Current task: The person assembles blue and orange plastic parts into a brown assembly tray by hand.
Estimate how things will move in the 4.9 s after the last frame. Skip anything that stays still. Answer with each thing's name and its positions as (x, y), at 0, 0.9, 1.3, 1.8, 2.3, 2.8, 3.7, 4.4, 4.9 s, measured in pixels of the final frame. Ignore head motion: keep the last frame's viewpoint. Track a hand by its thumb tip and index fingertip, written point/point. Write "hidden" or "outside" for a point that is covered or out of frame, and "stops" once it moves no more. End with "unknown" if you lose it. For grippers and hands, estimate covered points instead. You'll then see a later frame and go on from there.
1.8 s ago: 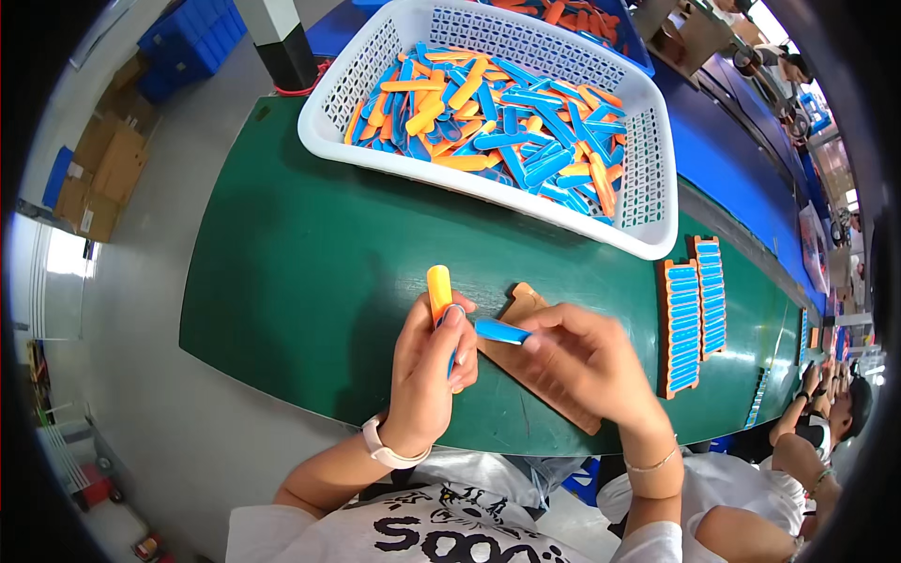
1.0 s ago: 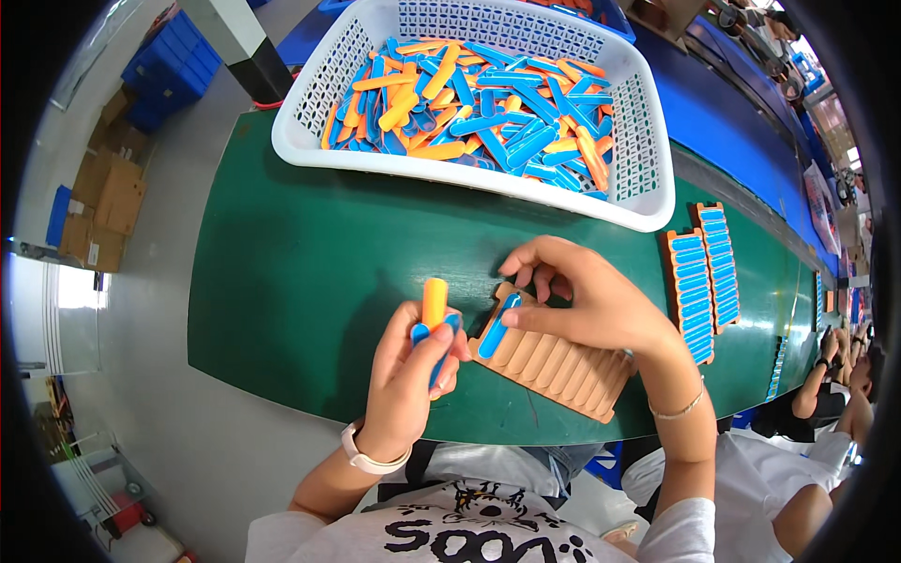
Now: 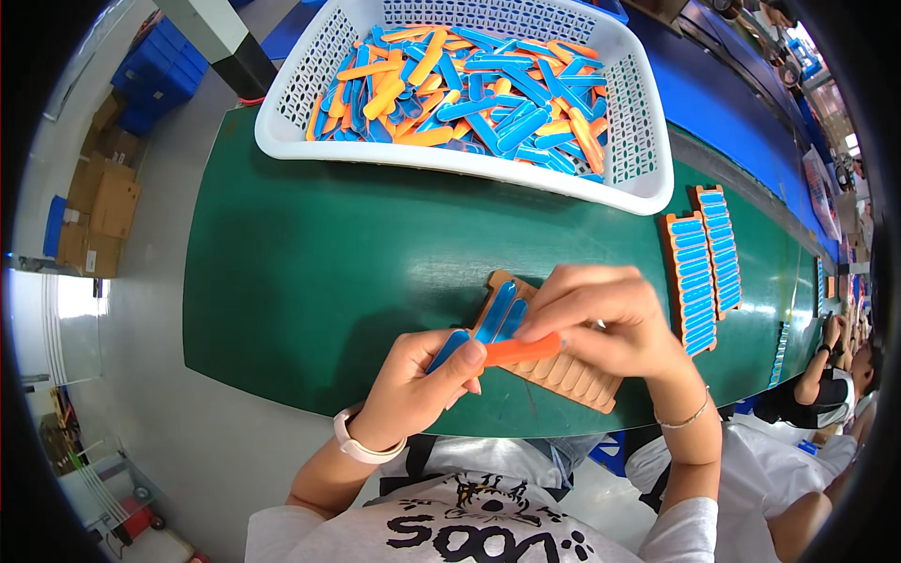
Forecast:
small bunch of blue and orange parts: (449, 352) (432, 341) (454, 329) (453, 333) (452, 330) (455, 330) (453, 350) (442, 359) (452, 362)
blue and orange plastic part: (518, 349) (518, 329) (527, 331) (533, 317) (525, 327) stops
blue and orange plastic part: hidden hidden (470, 316) (467, 323) (465, 318) (470, 320) (563, 312) (578, 350) (578, 350)
blue and orange plastic part: hidden hidden hidden hidden hidden hidden (484, 350) (498, 359) (559, 330)
left hand: (480, 351)/(478, 382) (415, 304)/(458, 315) (461, 322)/(472, 334) (453, 315)/(462, 343) (451, 320)/(469, 335) (476, 338)/(480, 340) (478, 347)/(485, 344) (487, 363)/(478, 336) (475, 350)/(465, 267)
right hand: (546, 335)/(530, 330) (526, 340)/(546, 260) (544, 334)/(553, 269) (526, 307)/(535, 243) (532, 325)/(539, 262) (515, 326)/(521, 265) (586, 308)/(579, 295) (545, 355)/(550, 310) (572, 319)/(580, 303)

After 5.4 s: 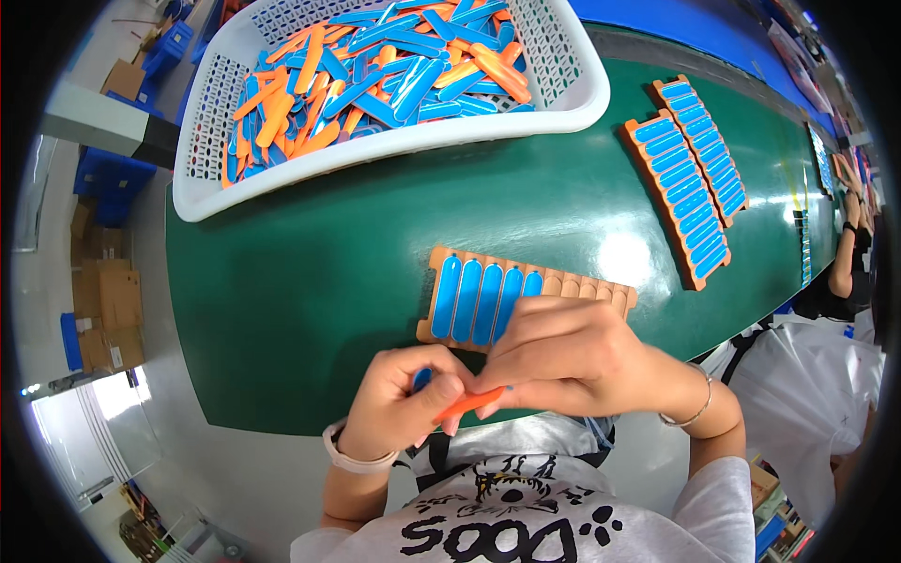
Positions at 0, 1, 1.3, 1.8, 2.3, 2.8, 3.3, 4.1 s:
brown grooved assembly tray: (527, 297) (522, 317) (576, 314) stops
small bunch of blue and orange parts: (427, 383) (463, 361) (533, 404) (525, 410) (543, 388) (507, 397) (541, 408) (566, 406)
blue and orange plastic part: (470, 403) (600, 315) stops
blue and orange plastic part: hidden (489, 355) (601, 404) (622, 303) (613, 322) stops
blue and orange plastic part: hidden hidden hidden (537, 415) (561, 377) (634, 313) (626, 324) (626, 324)
blue and orange plastic part: hidden hidden hidden hidden hidden (499, 411) (560, 412) (602, 403)
left hand: (465, 382)/(471, 387) (456, 356)/(466, 362) (562, 410)/(550, 414) (526, 433)/(550, 327) (554, 403)/(553, 310) (517, 388)/(549, 339) (572, 407)/(547, 422) (599, 413)/(585, 406)
right hand: (499, 407)/(483, 382) (552, 381)/(575, 284) (605, 443)/(607, 395) (596, 358)/(618, 320) (617, 398)/(653, 348) (621, 363)/(639, 351) (596, 445)/(605, 408) (607, 413)/(612, 384)

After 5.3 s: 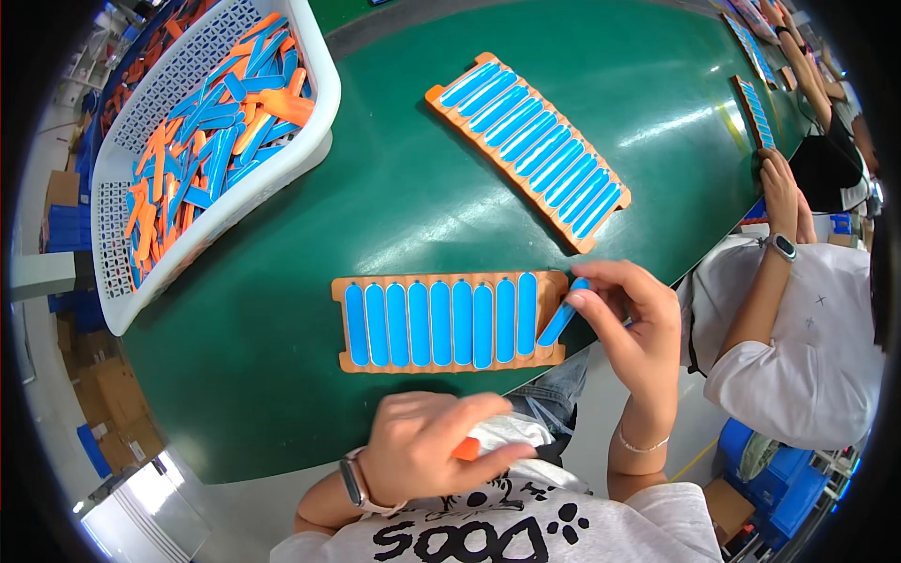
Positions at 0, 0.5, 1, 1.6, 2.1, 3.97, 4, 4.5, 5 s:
brown grooved assembly tray: (450, 322) (453, 319) (450, 321) (512, 176) (536, 163) (527, 158) stops
small bunch of blue and orange parts: (465, 448) (460, 405) (374, 388) (232, 340) hidden hidden hidden hidden hidden
blue and orange plastic part: (563, 312) (543, 317) (543, 317) hidden hidden hidden hidden hidden hidden
left hand: (526, 445)/(503, 406) (485, 402)/(472, 338) (488, 397)/(479, 330) (283, 307)/(254, 339) (273, 100)/(245, 121) (274, 221)/(281, 73) (279, 222)/(292, 73) (267, 216)/(297, 84) (339, 153)/(353, 80)
right hand: (575, 298)/(579, 273) (551, 350)/(581, 275) (533, 373)/(570, 264) (548, 272)/(628, 202) (571, 254)/(648, 194) (576, 257)/(635, 199) (576, 256)/(634, 198) (572, 253)/(630, 194) (567, 254)/(628, 197)

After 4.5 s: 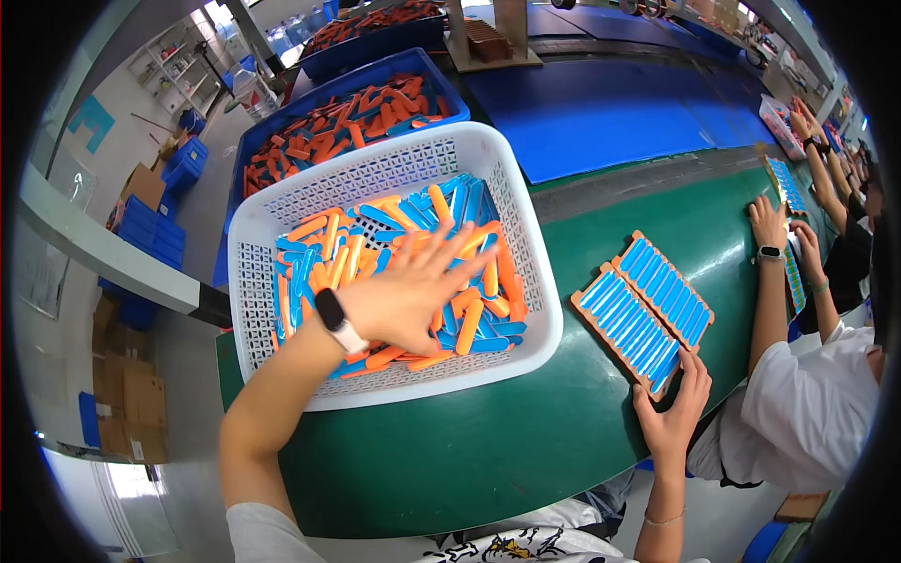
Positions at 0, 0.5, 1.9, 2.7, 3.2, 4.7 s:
brown grooved assembly tray: hidden hidden (660, 221) (660, 221) (638, 191) (546, 431)
large bunch of blue and orange parts: hidden hidden (489, 214) (320, 236) (295, 254) (534, 549)
left hand: (436, 340)/(483, 247) (502, 307)/(522, 255) (479, 242)/(480, 194) (304, 191)/(310, 194) (277, 215)/(288, 219) (559, 557)/(563, 551)
right hand: (643, 392)/(686, 350) (640, 393)/(684, 353) (653, 386)/(662, 378) (575, 221)/(579, 198) (624, 220)/(653, 184) (564, 505)/(563, 495)

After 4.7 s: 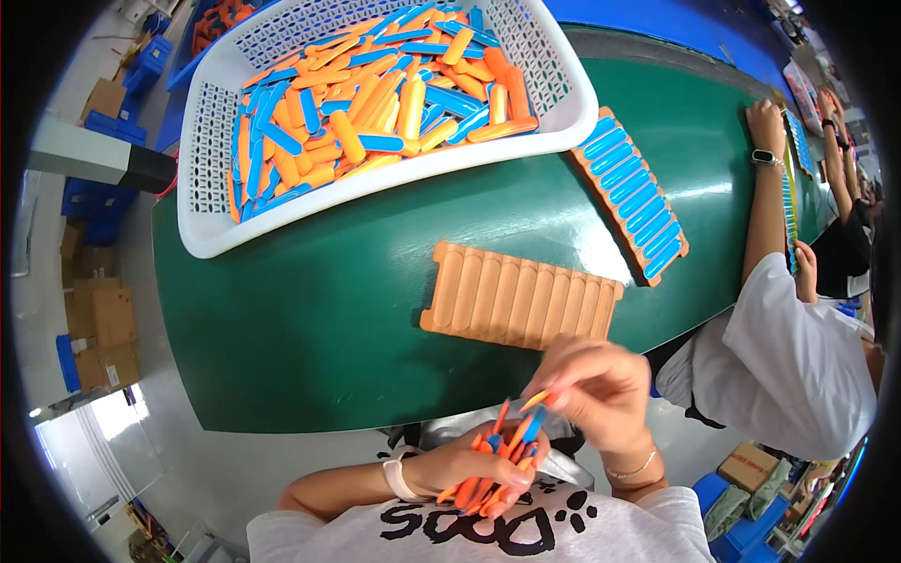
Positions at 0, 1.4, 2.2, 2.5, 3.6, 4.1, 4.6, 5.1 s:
large bunch of blue and orange parts: (498, 462) (404, 350) (463, 359) (461, 348) (453, 349) (438, 350) (471, 361) (471, 381)
blue and orange plastic part: (536, 400) (593, 323) stops
blue and orange plastic part: hidden (486, 415) (532, 350) (524, 350) (589, 320) (578, 328) stops
blue and orange plastic part: hidden hidden hidden hidden hidden (586, 287) (576, 309) (566, 282)
left hand: (529, 477)/(533, 467) (384, 292)/(404, 285) (510, 352)/(497, 340) (513, 345)/(486, 345) (492, 354)/(469, 332) (485, 349)/(457, 340) (512, 370)/(509, 357) (509, 405)/(517, 375)
right hand: (543, 406)/(544, 391) (506, 422)/(514, 405) (532, 379)/(525, 366) (533, 379)/(532, 319) (581, 327)/(616, 300) (592, 290)/(589, 261) (582, 303)/(589, 265) (527, 400)/(532, 357)

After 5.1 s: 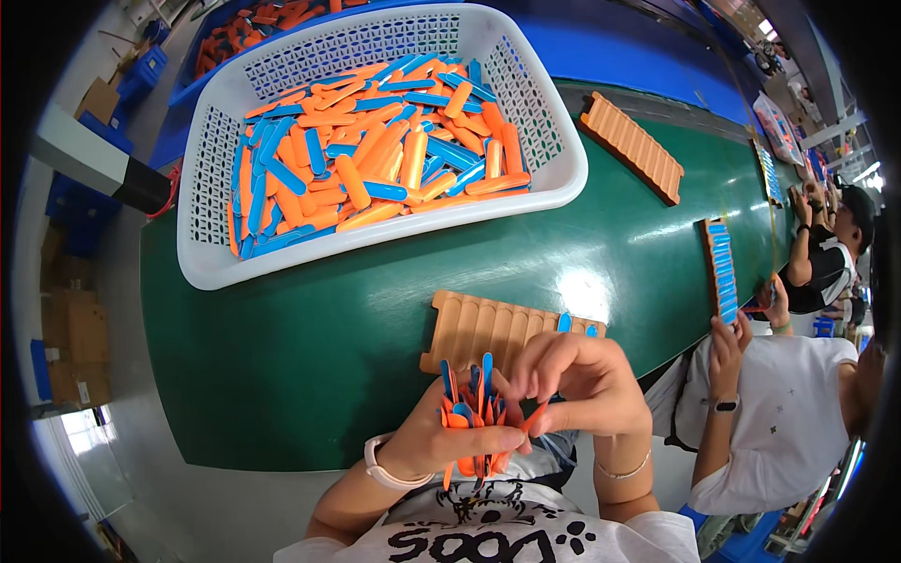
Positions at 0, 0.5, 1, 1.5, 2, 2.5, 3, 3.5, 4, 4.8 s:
large bunch of blue and orange parts: (474, 418) (451, 394) (446, 393) (477, 410) (471, 425) (472, 418) (482, 409) (502, 406) (393, 398) (445, 408)
blue and orange plastic part: (565, 325) (565, 325) (560, 351) (559, 355) (559, 355) (559, 355) (559, 355) (559, 355) (559, 355) hidden
blue and orange plastic part: (532, 419) (548, 350) (545, 353) (545, 353) (545, 353) (545, 353) (545, 353) (545, 353) (545, 353) hidden
blue and orange plastic part: hidden hidden hidden hidden (571, 324) (542, 313) (524, 320) (524, 320) (524, 320) hidden
blue and orange plastic part: hidden hidden hidden hidden hidden hidden hidden (494, 380) (553, 298) hidden
left hand: (513, 438)/(516, 411) (489, 399)/(485, 387) (479, 396)/(477, 375) (519, 435)/(513, 410) (520, 448)/(511, 428) (512, 443)/(506, 422) (530, 432)/(519, 416) (536, 417)/(530, 391) (444, 403)/(424, 389) (483, 426)/(466, 405)
right hand: (533, 430)/(535, 392) (548, 326)/(562, 305) (566, 340)/(573, 311) (595, 325)/(606, 297) (601, 293)/(588, 268) (532, 328)/(540, 284) (513, 413)/(518, 380) (510, 372)/(505, 352) (539, 304)/(537, 292) (466, 410)/(464, 386)

